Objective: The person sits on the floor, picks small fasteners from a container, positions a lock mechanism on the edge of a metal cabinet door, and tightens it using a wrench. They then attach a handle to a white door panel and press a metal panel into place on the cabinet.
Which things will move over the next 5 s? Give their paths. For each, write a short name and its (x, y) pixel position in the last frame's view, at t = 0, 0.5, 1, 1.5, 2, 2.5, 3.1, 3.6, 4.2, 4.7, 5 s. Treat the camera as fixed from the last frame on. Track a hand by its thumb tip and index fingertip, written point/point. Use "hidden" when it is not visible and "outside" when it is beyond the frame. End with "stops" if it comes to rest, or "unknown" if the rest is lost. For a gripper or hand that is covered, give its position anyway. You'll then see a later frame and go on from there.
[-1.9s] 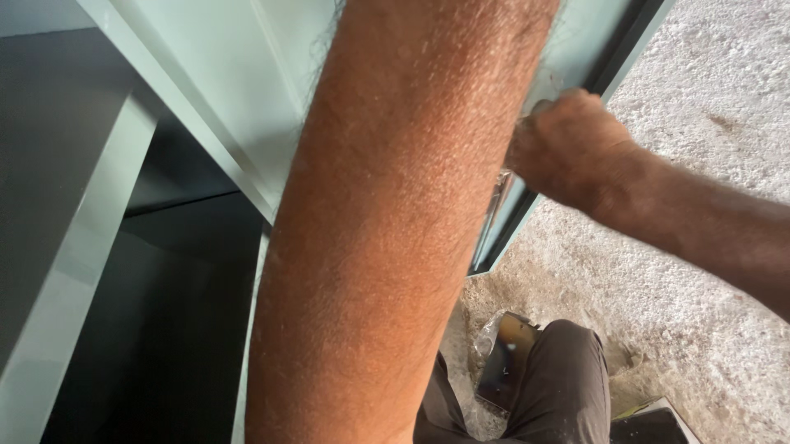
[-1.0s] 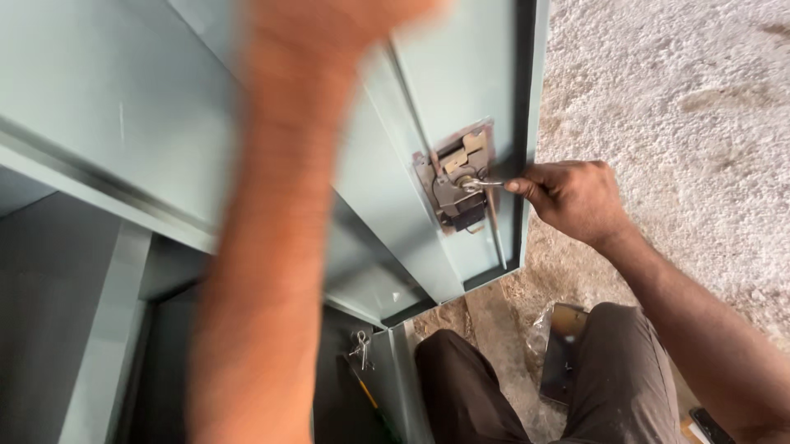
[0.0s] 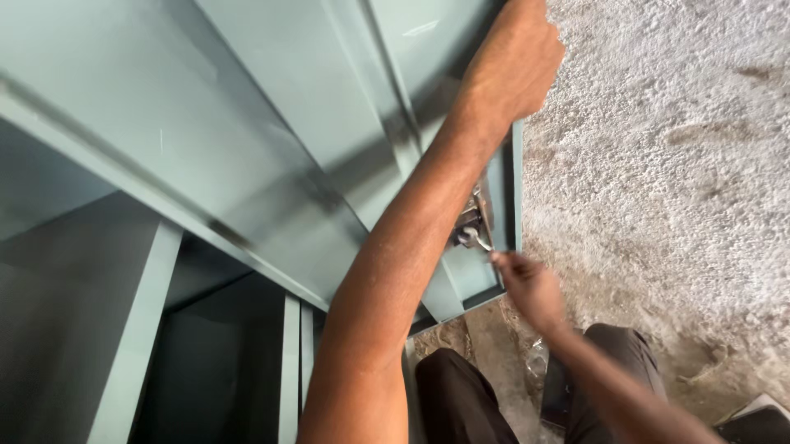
small steel wrench: (485, 247) hidden hidden hidden (492, 199) (448, 232) (483, 191) (481, 196) (478, 201) (475, 225) (447, 236)
grey-green metal cabinet door: (352, 173) (344, 175) (338, 165) (335, 161) (352, 165) (338, 168) (339, 166) (339, 171) (336, 173) (339, 183) (335, 177)
left hand: (535, 54)/(508, 67) (544, 3)/(540, 12) outside/(519, 21) (527, 6)/(507, 29) (533, 18)/(515, 34) (543, 22)/(516, 28) (553, 9)/(508, 19) (543, 23)/(507, 35) (530, 37)/(515, 49) (529, 48)/(514, 63) (525, 37)/(503, 52)
right hand: (494, 251)/(488, 258) (522, 178)/(511, 168) (487, 178)/(461, 178) (474, 179)/(463, 172) (495, 205)/(516, 196) (456, 247)/(441, 273) (514, 191)/(515, 181) (495, 183)/(496, 179) (477, 209)/(511, 195) (485, 233)/(499, 250) (455, 245)/(440, 269)

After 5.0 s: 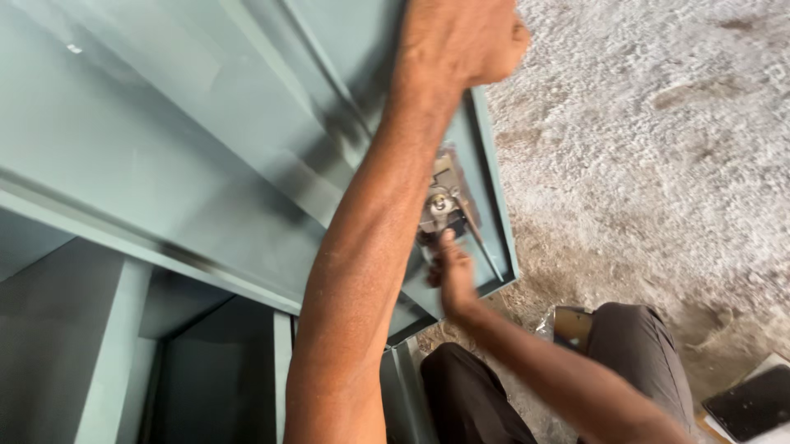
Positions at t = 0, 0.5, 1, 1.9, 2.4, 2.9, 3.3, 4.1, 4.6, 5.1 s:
small steel wrench: (441, 224) (479, 226) (473, 214) (460, 185) (477, 200) (471, 217) (467, 216) (442, 253) hidden hidden
grey-green metal cabinet door: (321, 179) (316, 175) (319, 163) (310, 169) (308, 182) (306, 194) (306, 178) (308, 191) (331, 177) (331, 181)
left hand: (490, 19)/(471, 36) (504, 7)/(476, 3) outside (503, 9)/(476, 8) unknown
right hand: (449, 232)/(438, 257) (487, 235)/(496, 236) (494, 166)/(484, 155) (490, 176)/(492, 166) (486, 205)/(518, 195) (468, 223)/(498, 230) (479, 231)/(498, 230) (445, 264)/(433, 293) (570, 215)/(563, 219) (454, 220)/(443, 216)

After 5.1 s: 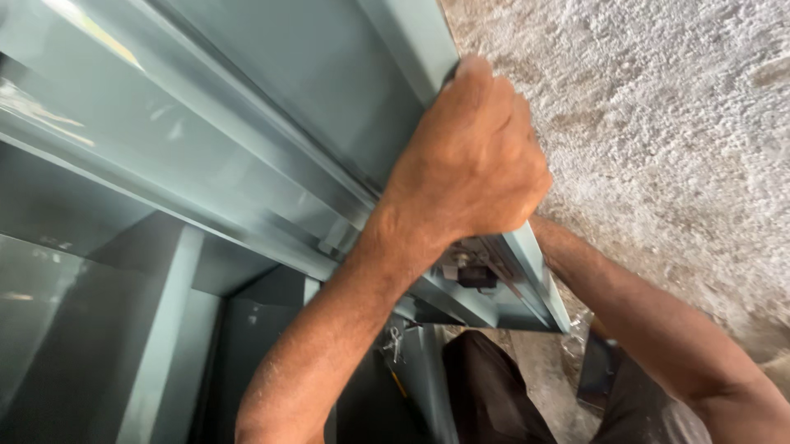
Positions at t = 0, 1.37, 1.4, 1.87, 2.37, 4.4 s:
small steel wrench: hidden (502, 209) (503, 211) (507, 224) (493, 250) (526, 224)
grey-green metal cabinet door: (333, 191) (356, 196) (356, 198) (364, 196) (363, 199) (373, 194)
left hand: (524, 154)/(485, 157) (535, 49)/(502, 71) (537, 50)/(505, 73) (554, 44)/(518, 78) (591, 43)/(546, 73) (613, 9)/(570, 40)
right hand: (475, 214)/(466, 209) (513, 218)/(548, 217) (513, 219)/(551, 218) (516, 234)/(555, 238) (495, 252)/(495, 282) (531, 243)/(549, 230)

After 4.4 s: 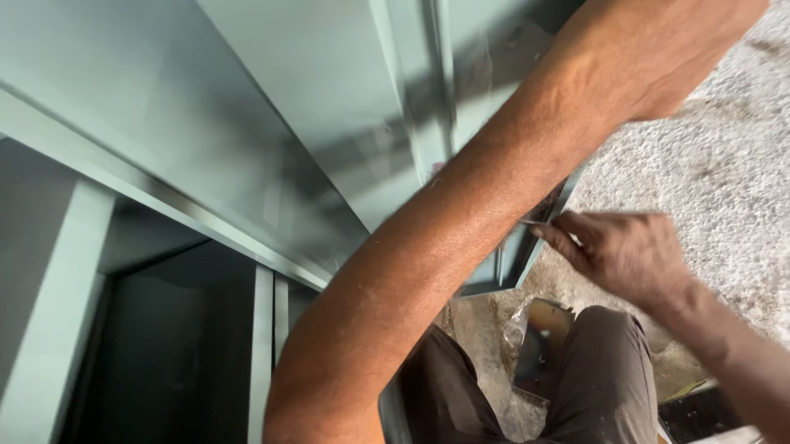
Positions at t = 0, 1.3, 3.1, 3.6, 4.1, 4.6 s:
small steel wrench: (532, 223) (528, 230) hidden hidden (532, 213) (494, 232)
grey-green metal cabinet door: (364, 166) (367, 164) hidden (383, 157) (373, 158) (360, 159)
right hand: (541, 245)/(552, 232) (530, 243)/(552, 252) (567, 173)/(611, 169) (549, 198)/(589, 194) (530, 225)/(574, 237) (498, 243)/(510, 266)

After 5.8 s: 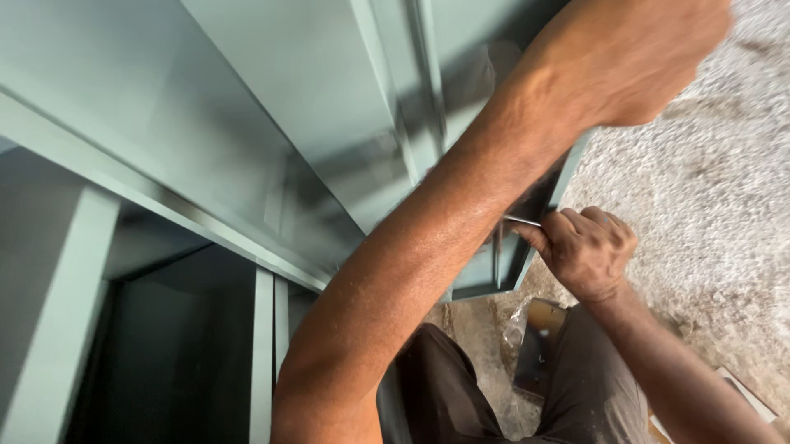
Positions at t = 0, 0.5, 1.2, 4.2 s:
small steel wrench: (525, 221) (508, 246) hidden (514, 232)
grey-green metal cabinet door: (364, 173) (350, 190) (362, 172) (357, 173)
left hand: (665, 25)/(622, 55) (666, 38)/(631, 68) (628, 24)/(578, 42) outside/(655, 26)
right hand: (515, 235)/(559, 248) (509, 254)/(513, 252) (566, 186)/(527, 179) (521, 253)/(521, 259)

